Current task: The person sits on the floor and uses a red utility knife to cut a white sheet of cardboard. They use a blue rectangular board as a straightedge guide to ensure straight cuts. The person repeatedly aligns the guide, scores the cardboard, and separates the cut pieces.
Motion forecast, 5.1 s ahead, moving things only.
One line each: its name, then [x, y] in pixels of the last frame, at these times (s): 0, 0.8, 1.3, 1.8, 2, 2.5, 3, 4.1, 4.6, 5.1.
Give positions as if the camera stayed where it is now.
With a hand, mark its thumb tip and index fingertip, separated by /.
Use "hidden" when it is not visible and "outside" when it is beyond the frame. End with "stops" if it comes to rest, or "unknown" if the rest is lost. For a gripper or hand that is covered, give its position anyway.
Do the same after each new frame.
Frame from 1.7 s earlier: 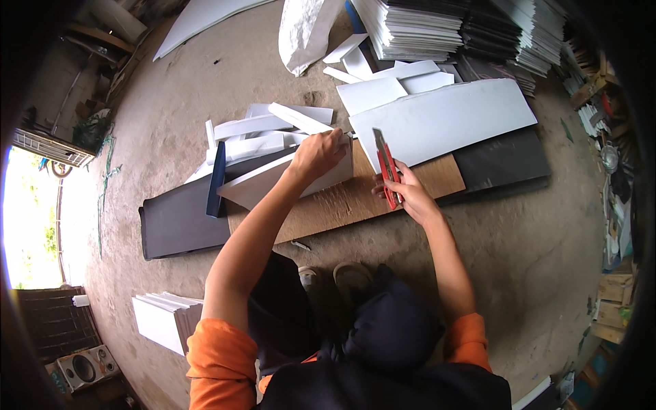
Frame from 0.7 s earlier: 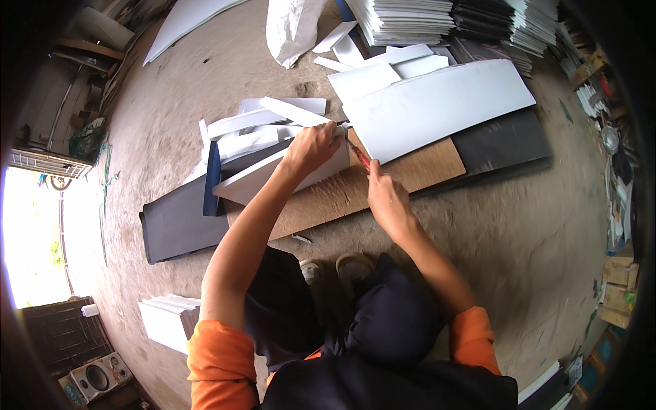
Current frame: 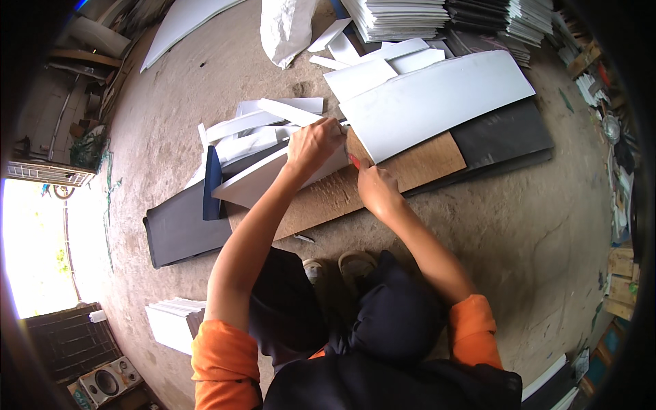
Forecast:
red utility knife: [356, 162] [355, 169] [357, 164] [356, 167] [357, 171] [364, 183] [379, 70] [241, 103] [268, 95] [366, 135]
white cardboard sheet: [273, 178] [276, 171] [275, 172] [276, 173] [276, 172] [279, 175] [307, 135] [268, 127] [266, 154] [298, 164]
thin white cardboard strip: hidden hidden hidden hidden hidden hidden [218, 117] [177, 133] [168, 154] [222, 192]
left hand: [345, 141]/[334, 130] [345, 139]/[340, 128] [343, 135]/[339, 125] [346, 136]/[342, 124] [342, 133]/[338, 121] [342, 129]/[341, 122] [259, 97]/[245, 85] [246, 118]/[247, 116] [233, 131]/[230, 131] [242, 167]/[229, 161]
right hand: [366, 176]/[369, 169] [361, 185]/[366, 180] [365, 179]/[369, 173] [362, 182]/[366, 178] [364, 186]/[367, 182] [375, 190]/[377, 183] [393, 80]/[411, 70] [300, 96]/[299, 71] [306, 93]/[316, 79] [382, 145]/[386, 133]

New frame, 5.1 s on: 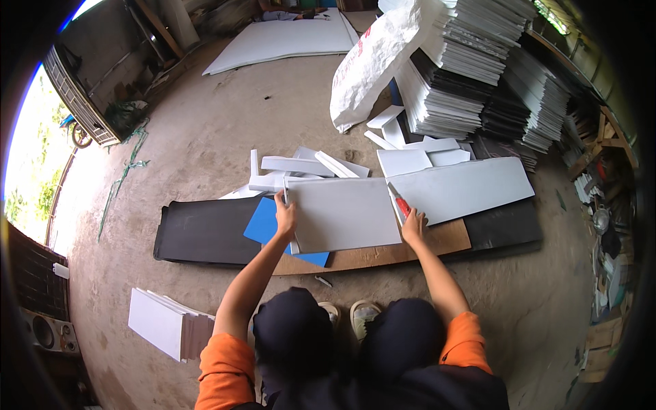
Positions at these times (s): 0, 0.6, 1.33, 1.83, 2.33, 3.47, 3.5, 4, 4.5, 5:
blue rectangular board: [269, 223] [269, 223] [279, 227] [211, 202] [308, 196] [338, 221] [337, 221] [329, 208] [323, 207] [288, 186]
white cardboard sheet: [343, 214] [339, 225] [347, 224] [342, 222] [341, 225] [341, 225] [341, 225] [332, 196] [327, 200] [314, 169]
thin white cardboard strip: [289, 210] [273, 231] [239, 267] [243, 253] stops
left hand: [294, 200]/[282, 190] [270, 225]/[267, 219] [259, 224]/[247, 229] [194, 200]/[195, 200] [245, 196]/[239, 184] [298, 246]/[287, 241] [298, 243]/[286, 237] [290, 213]/[279, 204] [286, 223]/[269, 209] [279, 191]/[270, 170]
right hand: [408, 218]/[413, 209] [361, 222]/[364, 205] [324, 256]/[319, 231] [321, 242]/[323, 224] [374, 188]/[392, 177] [384, 232]/[394, 215] [384, 231]/[394, 215] [377, 204]/[385, 201] [370, 209]/[378, 204] [372, 205]/[387, 190]

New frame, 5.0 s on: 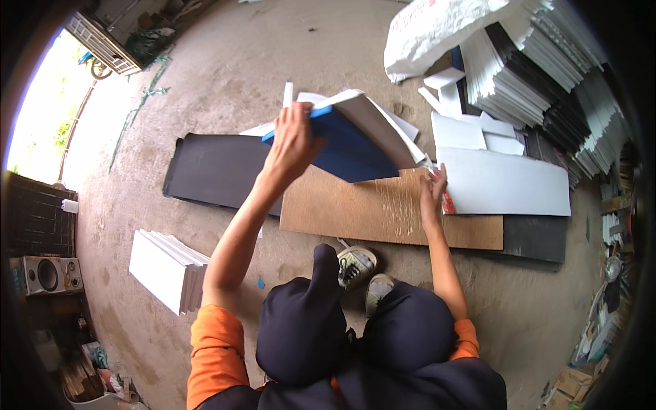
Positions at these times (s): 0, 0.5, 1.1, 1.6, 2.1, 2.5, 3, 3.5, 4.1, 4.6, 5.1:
red utility knife: [445, 197] [445, 197] [445, 197] [445, 197] [445, 197] [445, 197] [445, 197] [445, 197] [445, 197] [439, 181] [411, 188]
blue rectangular board: [342, 147] [349, 167] [338, 162] [357, 181] stops
white cardboard sheet: [371, 123] [358, 139] [338, 134] [388, 175] [383, 178] [381, 178] [381, 177] [377, 176] [389, 175] [396, 178] [398, 171]
left hand: [322, 140]/[314, 113] [357, 152]/[369, 126] [315, 163]/[278, 136] [336, 162]/[320, 143] [339, 188]/[321, 165] [341, 187]/[323, 163] [340, 188]/[323, 165] [343, 179]/[322, 161] [358, 194]/[366, 176] [366, 205]/[368, 177] [389, 179]/[381, 170]
right hand: [423, 177]/[443, 164] [387, 157]/[392, 128] [384, 144]/[382, 125] [385, 177]/[393, 159] [374, 190]/[384, 167] [375, 190]/[384, 167] [375, 192]/[383, 167] [377, 192]/[385, 166] [423, 186]/[431, 171] [437, 190]/[446, 175] [408, 191]/[410, 180]

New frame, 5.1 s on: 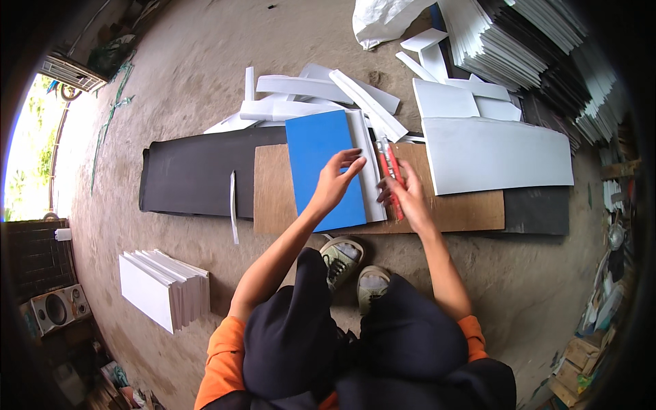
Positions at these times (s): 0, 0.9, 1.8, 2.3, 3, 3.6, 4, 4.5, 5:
red utility knife: [391, 176] [363, 184] [355, 125] [359, 147] [366, 177] [374, 205] [378, 219] [384, 143] [370, 145]
blue rectangular board: [325, 170] [325, 170] [325, 171] [327, 172] [323, 165] [324, 155] [325, 153] [326, 158] [323, 164]
white cardboard sheet: [366, 166] [366, 166] [366, 166] [366, 166] [366, 166] [366, 166] [366, 166] [366, 166] [358, 146]
left hand: [365, 165]/[356, 154] [348, 146]/[361, 149] [340, 208]/[343, 168] [342, 208]/[343, 168] [353, 221]/[355, 185] [353, 208]/[355, 172] [353, 203]/[355, 167] [334, 149]/[323, 123] [330, 131]/[317, 102]
right hand: [389, 177]/[391, 163] [368, 191]/[359, 179] [359, 134]/[358, 114] [361, 153]/[361, 135] [370, 185]/[369, 168] [379, 213]/[376, 194] [382, 230]/[379, 207] [384, 153]/[389, 146] [371, 160]/[376, 155]

